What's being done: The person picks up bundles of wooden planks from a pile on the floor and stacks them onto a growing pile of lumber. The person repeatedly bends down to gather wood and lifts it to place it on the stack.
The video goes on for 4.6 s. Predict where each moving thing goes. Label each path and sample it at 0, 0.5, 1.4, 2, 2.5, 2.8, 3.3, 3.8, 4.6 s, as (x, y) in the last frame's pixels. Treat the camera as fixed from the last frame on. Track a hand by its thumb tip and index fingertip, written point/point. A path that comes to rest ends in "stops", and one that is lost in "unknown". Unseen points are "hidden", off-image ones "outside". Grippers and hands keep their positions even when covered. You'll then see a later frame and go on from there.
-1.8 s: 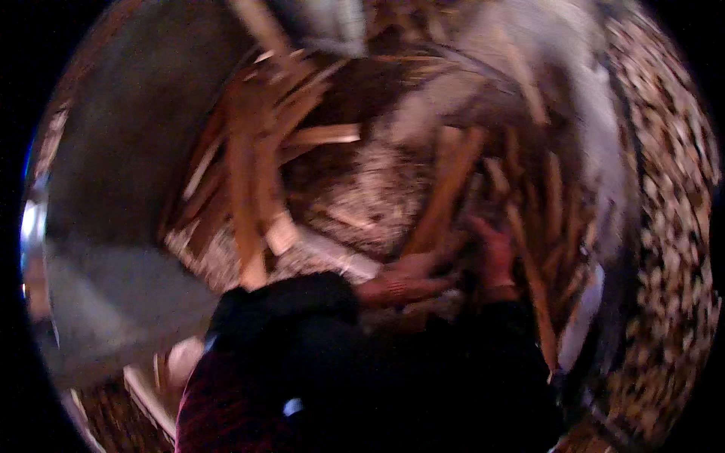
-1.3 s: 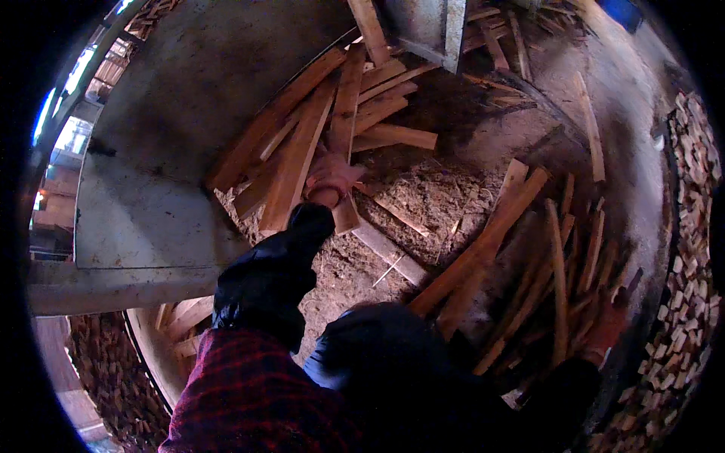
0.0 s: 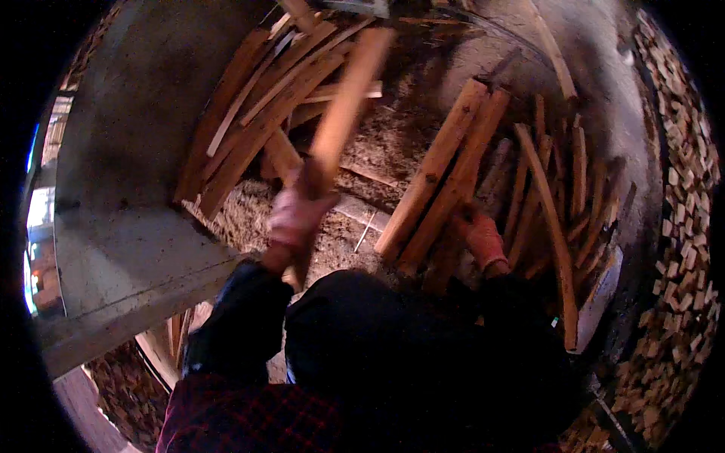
pale wooden plank: (328, 153) (395, 179) stops
wide wooden plank: (266, 127) (258, 119) (269, 123) (381, 165) stops
long wooden plank: hidden hidden hidden (257, 101) (270, 105) (337, 148) (431, 186) (421, 187) (421, 187)
thin wooden strip: (300, 66) (300, 66) (300, 66) (279, 73) (292, 73) (359, 85) (421, 134) (611, 155) (610, 237)
flat wooden plank: hidden hidden hidden hidden hidden hidden (216, 106) (216, 106) (258, 138)
left hand: (342, 199)/(310, 165) (272, 131)/(242, 112) (273, 108)/(267, 102) (280, 110)/(268, 89) (279, 110)/(270, 98) (339, 148)/(342, 134) (416, 190)/(407, 197) (316, 114)/(300, 100) (249, 179)/(254, 154)
right hand: (454, 221)/(464, 208) (436, 223)/(458, 204) (438, 226)/(460, 207) (433, 222)/(454, 204) (434, 230)/(454, 208) (436, 226)/(454, 210) (446, 200)/(456, 195) (593, 190)/(604, 184) (453, 185)/(459, 164)

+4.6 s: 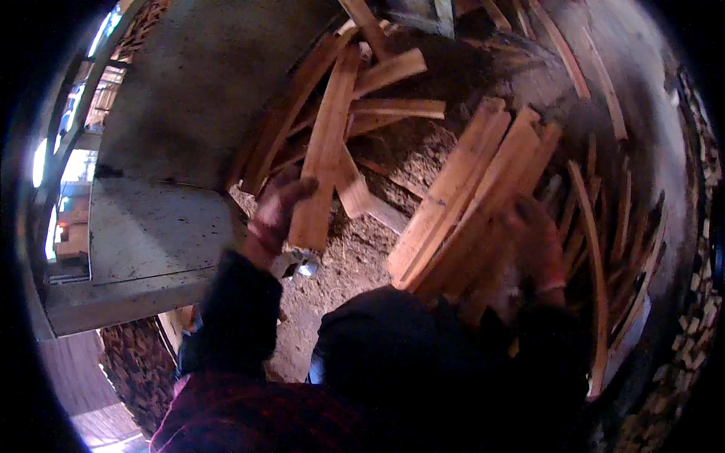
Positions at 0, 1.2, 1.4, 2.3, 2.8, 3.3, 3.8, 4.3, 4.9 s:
flat wooden plank: (325, 147) (502, 183) (506, 179) (507, 189) (542, 177) (542, 177) (542, 177) (542, 177) hidden
broad reddish plank: hidden (293, 109) (300, 107) (323, 153) (495, 239) (477, 211) (513, 201) stops
dark bark-covered slat: hidden hidden (282, 94) (313, 137) (482, 217) (446, 168) (559, 184) (608, 214) (659, 273)
left hand: (312, 185)/(318, 161) (290, 147)/(270, 126) (291, 139)/(275, 119) (327, 180)/(321, 150) (457, 242)/(440, 220) (429, 232)/(420, 218) (500, 256)/(492, 220) (408, 153)/(395, 124) (556, 259)/(549, 232)
right hand: (506, 216)/(513, 196) (487, 239)/(517, 220) (487, 238)/(523, 224) (481, 237)/(517, 211) (503, 242)/(505, 225) (486, 213)/(505, 195) (503, 209)/(506, 188) (573, 234)/(569, 224) (579, 297)/(602, 297)

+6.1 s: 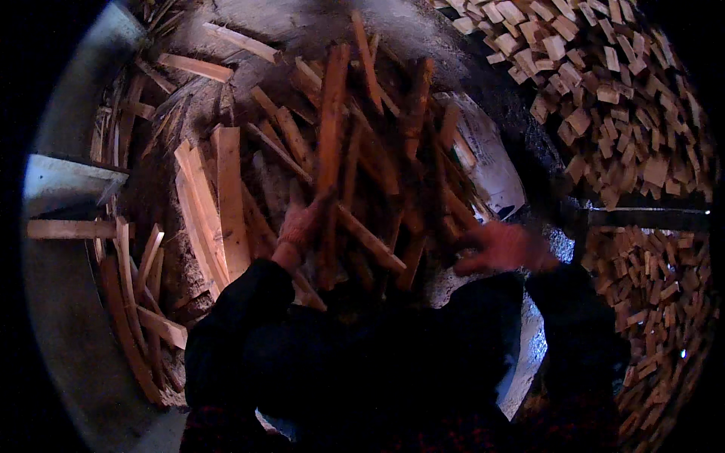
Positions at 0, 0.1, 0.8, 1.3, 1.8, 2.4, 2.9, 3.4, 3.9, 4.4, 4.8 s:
long reddish offcut: (328, 159) (331, 156) (328, 168) (256, 187) stops
thick wooden slat: (126, 283) (126, 283) (126, 283) (126, 283) (129, 264) (214, 206) (239, 207) (180, 217) (175, 260) stops
light flat plank: (159, 326) (159, 326) (159, 326) (159, 326) (159, 326) (159, 326) (155, 299) (248, 226) (257, 195) (251, 221) (251, 221)
slender pale slat: (147, 260) (147, 260) (147, 260) (147, 260) (147, 260) (147, 260) (147, 260) (147, 260) (143, 267) (171, 308) (200, 298)
left hand: (337, 193)/(307, 184) (342, 195)/(312, 184) (352, 201)/(341, 186) (185, 251)/(154, 244) (141, 270)/(127, 261) (167, 286)/(146, 292) (169, 287)/(182, 268) (212, 253)/(222, 240) (150, 241)/(155, 235) (186, 301)/(198, 286) (236, 302)/(253, 277)
right hand: (464, 240)/(456, 205) (478, 190)/(474, 168) (468, 146)/(477, 133) (436, 142)/(439, 117) (312, 246)/(293, 224) (253, 237)/(262, 192) (278, 224)/(278, 197) (235, 211)/(248, 191) (262, 245)/(274, 190) (254, 238)/(257, 205) (222, 280)/(228, 280)

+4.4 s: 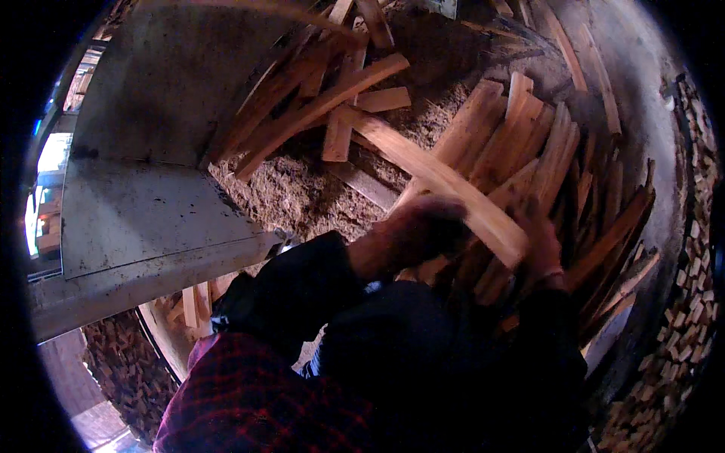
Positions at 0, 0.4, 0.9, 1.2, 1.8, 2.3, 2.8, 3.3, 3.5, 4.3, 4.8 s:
bundle of wooden planks: hidden hidden hidden hidden hidden hidden hidden (489, 188) (473, 190) (491, 204) (478, 191)
slender pale slat: (436, 179) (463, 208) (545, 204) (631, 289) hidden hidden hidden hidden hidden hidden hidden
wide brown plank: hidden (350, 115) (350, 115) (350, 115) (342, 110) (373, 96) (428, 144) hidden hidden hidden hidden
left hand: (449, 192)/(466, 196) (494, 261)/(501, 250) (343, 148)/(324, 113) (401, 146)/(382, 106) (340, 154)/(319, 121) (365, 124)/(356, 100) (435, 137)/(433, 133) (458, 156)/(445, 158) (465, 167)/(447, 168) (482, 190)/(458, 156) (451, 159)/(454, 166)
right hand: (506, 215)/(522, 195) (496, 228)/(472, 217) (587, 285)/(575, 262) (622, 326)/(624, 312) (603, 320)/(609, 300) (589, 288)/(601, 276) (535, 219)/(544, 224) (525, 216)/(521, 219) (503, 199)/(504, 202) (545, 206)/(525, 196) (507, 195)/(506, 189)

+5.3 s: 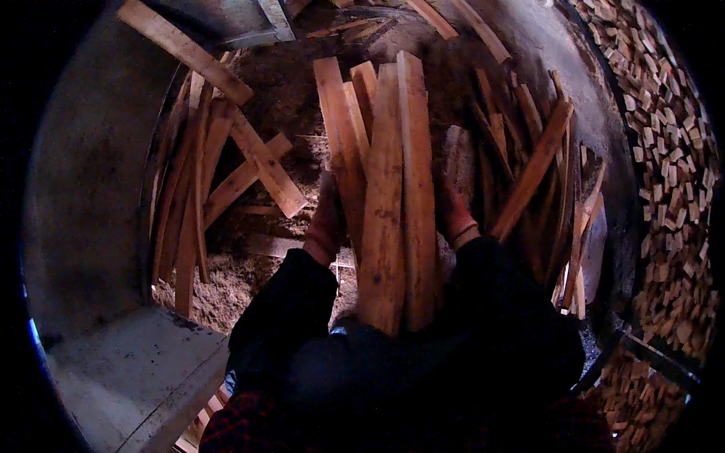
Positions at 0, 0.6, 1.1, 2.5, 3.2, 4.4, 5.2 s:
bundle of wooden planks: (387, 195) (396, 207) (432, 153) hidden hidden hidden hidden
left hand: (336, 180)/(362, 181) (361, 216)/(376, 203) (385, 149)/(397, 137) unknown
right hand: (449, 179)/(426, 165) (452, 209)/(438, 199) (495, 179)/(483, 135) unknown

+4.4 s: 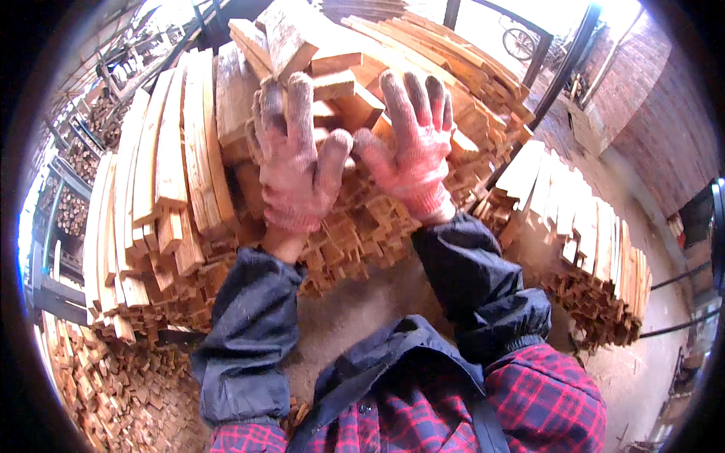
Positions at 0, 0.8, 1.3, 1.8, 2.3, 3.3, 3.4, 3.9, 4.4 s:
bundle of wooden planks: (323, 74) (350, 75) (350, 75) (322, 22) (298, 57) (275, 73) stops
left hand: (348, 134)/(308, 81) (321, 142)/(284, 110) (309, 112)/(273, 92) (306, 121)/(272, 108) (310, 120)/(277, 112) (268, 137)/(225, 116) (275, 138)/(226, 112) (277, 130)/(246, 110) (227, 212)/(201, 182)
right hand: (351, 135)/(391, 76) (425, 133)/(457, 90) (405, 91)/(423, 67) (255, 92)/(250, 51) (298, 41)/(306, 28) (294, 70)/(290, 49) (321, 46)/(323, 30) (418, 30)/(414, 26) (262, 84)/(262, 59)

